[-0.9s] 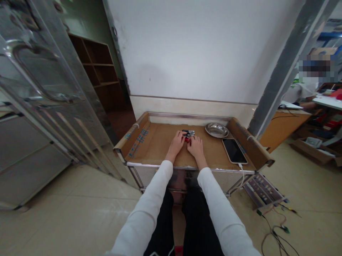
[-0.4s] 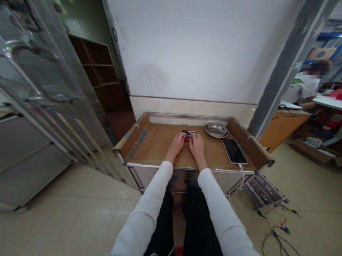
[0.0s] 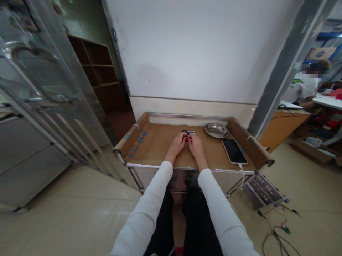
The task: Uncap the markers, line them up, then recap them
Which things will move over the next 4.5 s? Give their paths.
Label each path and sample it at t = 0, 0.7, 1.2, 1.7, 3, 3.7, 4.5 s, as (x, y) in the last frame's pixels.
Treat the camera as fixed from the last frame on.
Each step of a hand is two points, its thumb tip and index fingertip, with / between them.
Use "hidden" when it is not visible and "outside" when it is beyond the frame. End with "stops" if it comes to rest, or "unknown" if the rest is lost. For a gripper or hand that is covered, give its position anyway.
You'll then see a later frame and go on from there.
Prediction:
red marker: (188, 138) (188, 139) (188, 138) (187, 137) (168, 136) stops

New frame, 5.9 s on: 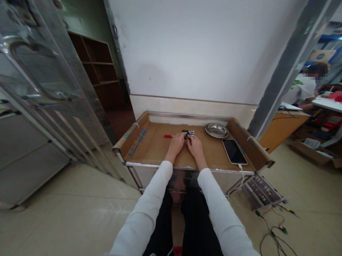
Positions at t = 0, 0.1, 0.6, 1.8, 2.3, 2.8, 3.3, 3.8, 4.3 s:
black marker: (189, 136) (188, 136) (188, 141) (179, 133) (174, 137) (171, 137) stops
left hand: (183, 137)/(187, 134) (182, 139)/(187, 134) (187, 141)/(187, 141) (180, 133)/(180, 131) (175, 137)/(174, 137) (175, 139)/(174, 136) (178, 141)/(179, 136) (183, 141)/(186, 139) (183, 141)/(186, 138)
right hand: (189, 140)/(187, 138) (190, 139)/(189, 138) (196, 139)/(195, 139) (189, 142)/(188, 129) (186, 142)/(185, 136) (187, 142)/(185, 137) (191, 142)/(189, 137) (192, 141)/(191, 140) (191, 141)/(190, 140)

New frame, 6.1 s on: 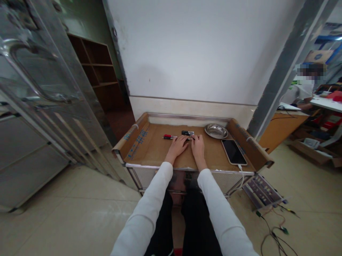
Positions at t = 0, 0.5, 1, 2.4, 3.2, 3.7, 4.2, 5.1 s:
black marker: (189, 139) (188, 142) (187, 137) (171, 140) (168, 140) stops
left hand: (187, 143)/(190, 138) (187, 143)/(188, 142) (186, 140)/(187, 137) (173, 140)/(172, 138) (185, 138)/(186, 138) (184, 139)/(186, 138) (185, 139)/(186, 139) (186, 140)/(188, 134)

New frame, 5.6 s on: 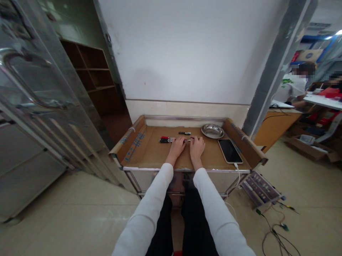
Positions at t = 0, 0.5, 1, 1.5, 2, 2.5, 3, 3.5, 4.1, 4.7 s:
black marker: (188, 139) (186, 138) (181, 136) (168, 141) (165, 143) stops
left hand: (185, 142)/(186, 141) (184, 142)/(185, 140) (181, 140)/(182, 136) (169, 140)/(169, 138) (168, 142)/(168, 141) (169, 143)/(169, 141) (175, 143)/(175, 141) (182, 141)/(183, 140) stops
right hand: (193, 139)/(192, 138) (191, 140)/(190, 138) (188, 142)/(183, 133) (189, 142)/(185, 135) (189, 143)/(186, 140) (188, 144)/(186, 142) (190, 143)/(190, 141) (188, 142)/(187, 136) (189, 140)/(190, 138) (189, 140)/(189, 139)

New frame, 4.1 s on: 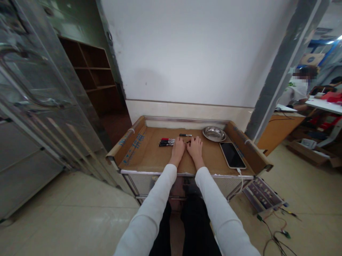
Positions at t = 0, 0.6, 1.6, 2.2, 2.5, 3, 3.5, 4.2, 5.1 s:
black marker: (185, 135) (185, 135) (185, 135) (187, 135) (189, 136) (189, 141) (186, 139) (170, 139) (166, 148)
left hand: (182, 142)/(183, 141) (183, 142)/(184, 142) (185, 141)/(186, 137) (188, 143)/(188, 136) (188, 142)/(188, 134) (190, 144)/(189, 143) (185, 143)/(186, 139) (173, 141)/(172, 138) (173, 147)/(169, 144)
right hand: (190, 143)/(191, 141) (191, 142)/(191, 142) (190, 142)/(188, 140) (193, 140)/(191, 138) (193, 139)/(190, 137) (194, 140)/(192, 137) (193, 142)/(191, 140) (190, 147)/(191, 133) (191, 147)/(191, 146)

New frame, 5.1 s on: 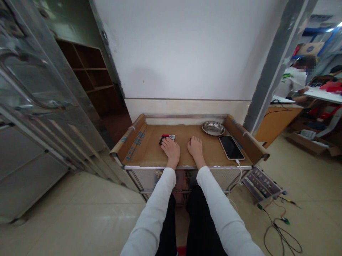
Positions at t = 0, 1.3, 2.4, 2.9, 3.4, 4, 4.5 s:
black marker: (167, 144) (166, 145) (165, 145) (181, 143) (187, 141) (188, 138) (187, 137)
left hand: (173, 143)/(169, 140) (186, 142)/(189, 139) (179, 141)/(181, 140) (186, 143)/(189, 139) (185, 145)/(189, 139) (183, 143)/(186, 135) (186, 138)/(188, 130)

